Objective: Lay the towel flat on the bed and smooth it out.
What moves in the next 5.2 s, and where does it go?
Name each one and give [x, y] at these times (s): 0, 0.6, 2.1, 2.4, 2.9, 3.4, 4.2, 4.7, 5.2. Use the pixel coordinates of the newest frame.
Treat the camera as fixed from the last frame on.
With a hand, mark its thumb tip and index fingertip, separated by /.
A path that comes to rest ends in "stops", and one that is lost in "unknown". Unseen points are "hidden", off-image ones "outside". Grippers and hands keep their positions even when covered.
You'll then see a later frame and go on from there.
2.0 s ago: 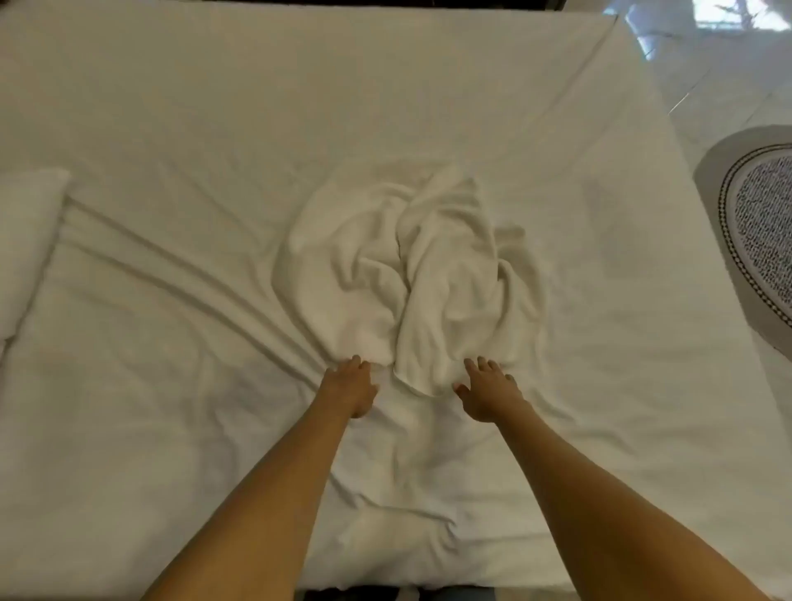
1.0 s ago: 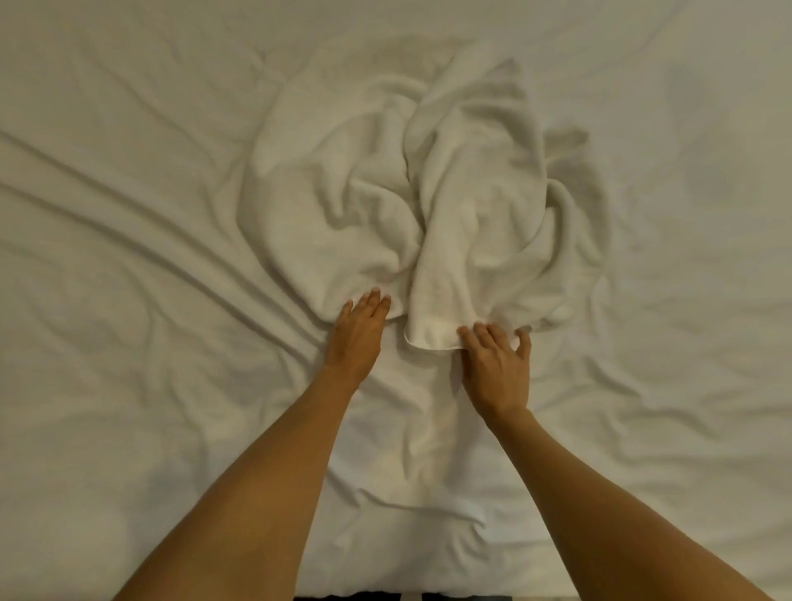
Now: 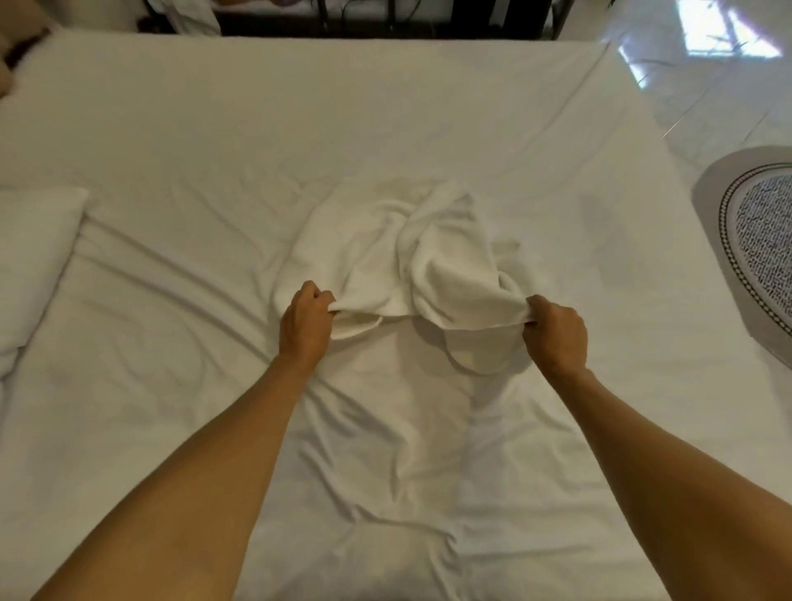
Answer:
white towel: [408, 266] [415, 267] [399, 224] [409, 175] [405, 262] [391, 266] [388, 269] [393, 277] [396, 280]
left hand: [328, 307]/[325, 307] [183, 219]/[200, 223] outside unknown
right hand: [543, 325]/[530, 315] [660, 245]/[639, 236] outside outside outside [503, 195]/[520, 207] [410, 278]/[416, 306] [397, 310]/[398, 331] [399, 330]/[398, 337]

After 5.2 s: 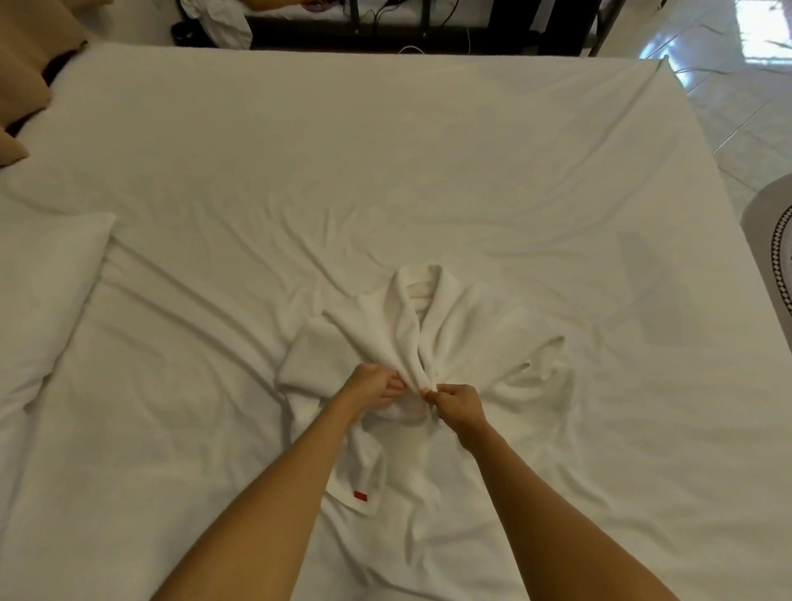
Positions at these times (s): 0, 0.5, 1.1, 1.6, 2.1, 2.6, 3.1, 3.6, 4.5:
white towel: [423, 353] [438, 359] [442, 362] [423, 354] [426, 368] [453, 377] [450, 397] [454, 379] [444, 351]
left hand: [391, 378]/[401, 380] [421, 297]/[424, 283] [413, 274]/[414, 275] [336, 235]/[337, 232] [233, 191]/[249, 212] [183, 224]/[217, 209] [260, 336]/[263, 312] [222, 241]/[201, 259] [278, 247]/[262, 235]
right hand: [422, 392]/[420, 400] [434, 396]/[434, 397] [440, 419]/[436, 408] [504, 406]/[502, 367] [632, 298]/[606, 250] [648, 302]/[649, 305] [645, 346]/[635, 341] [631, 360]/[647, 359] [612, 264]/[608, 254]

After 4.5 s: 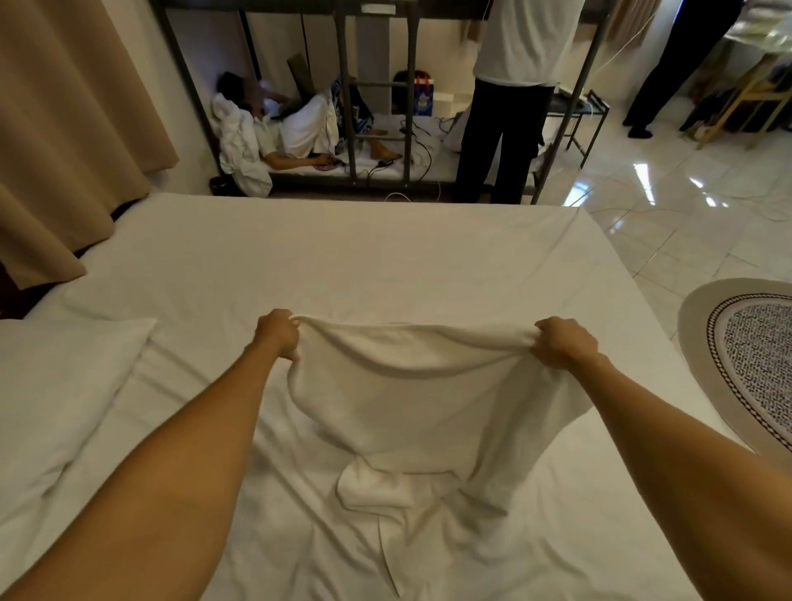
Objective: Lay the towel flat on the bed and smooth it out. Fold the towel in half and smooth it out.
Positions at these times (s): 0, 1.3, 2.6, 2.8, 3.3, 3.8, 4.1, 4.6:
white towel: [427, 415] [417, 392] [416, 409] [418, 410] [421, 454] [421, 488] stops
left hand: [307, 340]/[295, 332] [300, 455]/[315, 434] [310, 513]/[333, 472] [307, 525]/[332, 482] outside/[319, 568] outside outside [356, 564]/[345, 524]
right hand: [536, 348]/[534, 341] [533, 475]/[517, 467] [533, 527]/[502, 480] [536, 534]/[511, 482] outside/[564, 582] outside outside [538, 563]/[540, 528]

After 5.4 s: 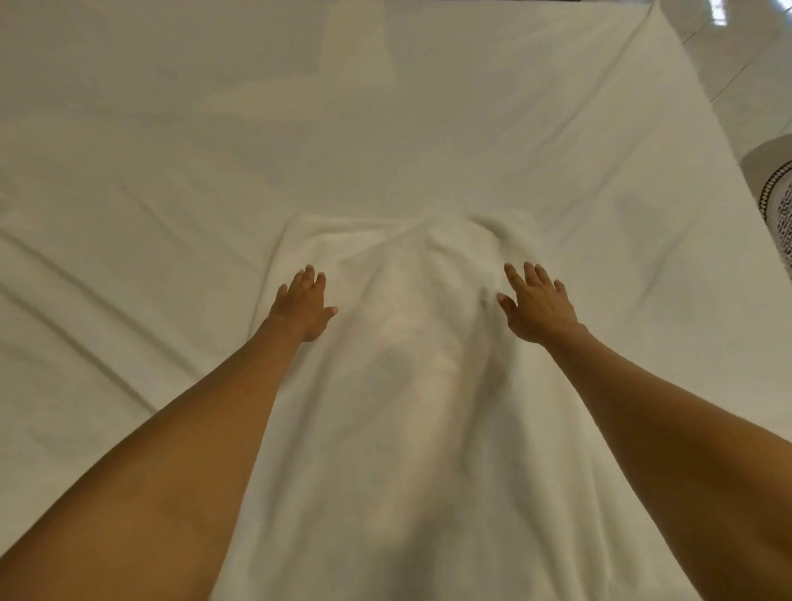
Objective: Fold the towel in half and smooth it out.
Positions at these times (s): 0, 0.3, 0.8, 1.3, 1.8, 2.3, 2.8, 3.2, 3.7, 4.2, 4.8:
white towel: [415, 409] [415, 409] [415, 409] [414, 405] [409, 410] [414, 433] [409, 486] [417, 508] [414, 498] [412, 522] [416, 512]
left hand: [334, 304]/[317, 270] [337, 259]/[322, 222] [334, 255]/[326, 227] [324, 263]/[318, 247] [299, 248]/[292, 240] [287, 307]/[293, 276] [249, 472]/[270, 462] outside/[273, 586] outside outside/[324, 561] outside/[313, 562]
right hand: [501, 293]/[511, 261] [501, 247]/[507, 215] [497, 242]/[503, 222] [508, 257]/[513, 242] [551, 251]/[548, 236] [565, 308]/[556, 273] [604, 468]/[580, 421] outside/[604, 562] outside/[597, 591] outside/[591, 562] outside/[559, 551]

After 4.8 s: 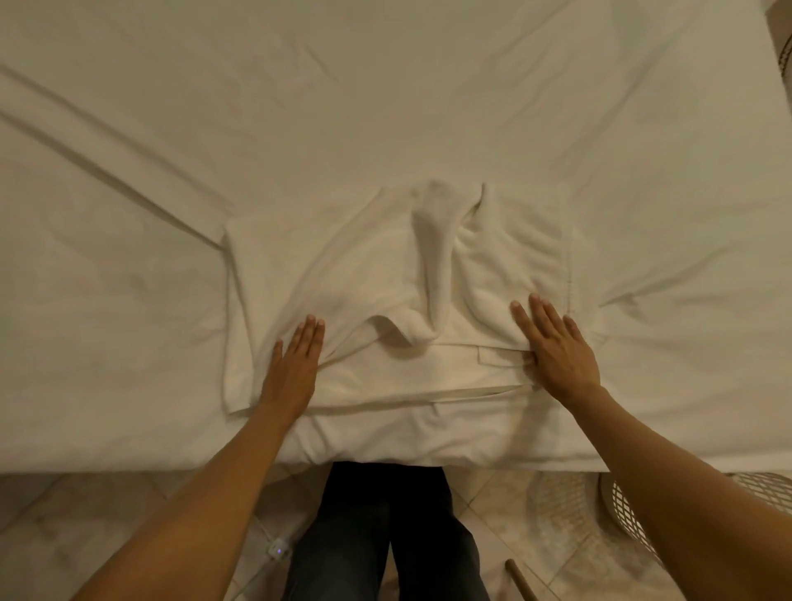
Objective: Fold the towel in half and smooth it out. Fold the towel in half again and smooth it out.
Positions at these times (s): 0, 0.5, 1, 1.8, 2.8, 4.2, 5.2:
white towel: [402, 301] [417, 296] [410, 311] [402, 311] [416, 296] [420, 298] [431, 304]
left hand: [298, 364]/[313, 322] [239, 396]/[276, 346] [318, 373]/[303, 334] [303, 305]/[281, 270] [268, 201]/[268, 204] [514, 236]/[518, 192] [529, 251]/[552, 219]
right hand: [532, 355]/[522, 301] [626, 360]/[596, 318] [557, 375]/[544, 330] [543, 271]/[558, 236] [587, 194]/[581, 202] [560, 301]/[594, 287] [543, 304]/[595, 298]

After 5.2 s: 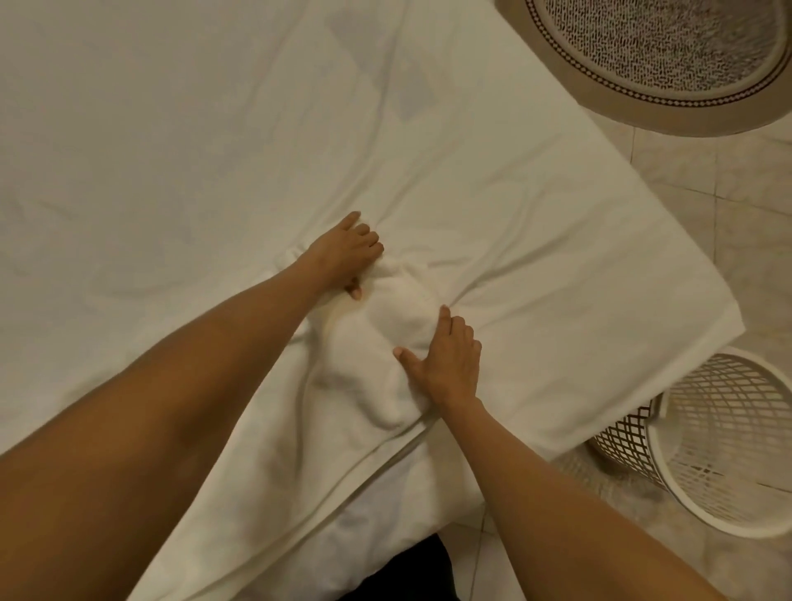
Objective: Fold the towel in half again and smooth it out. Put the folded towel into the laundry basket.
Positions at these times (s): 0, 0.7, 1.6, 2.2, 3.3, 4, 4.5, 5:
white towel: [291, 403] [220, 458] [161, 487] [156, 480] [167, 486] [177, 495] [67, 539] outside
left hand: [363, 293]/[370, 249] [240, 286]/[272, 267] outside/[21, 450] [55, 488]/[43, 430] [80, 445]/[51, 411] [60, 482]/[20, 446] outside outside
right hand: [398, 342]/[446, 306] [349, 408]/[356, 349] outside/[93, 568] [85, 588]/[105, 522] [152, 384]/[134, 331] [156, 418]/[145, 373] [70, 423]/[72, 381] outside

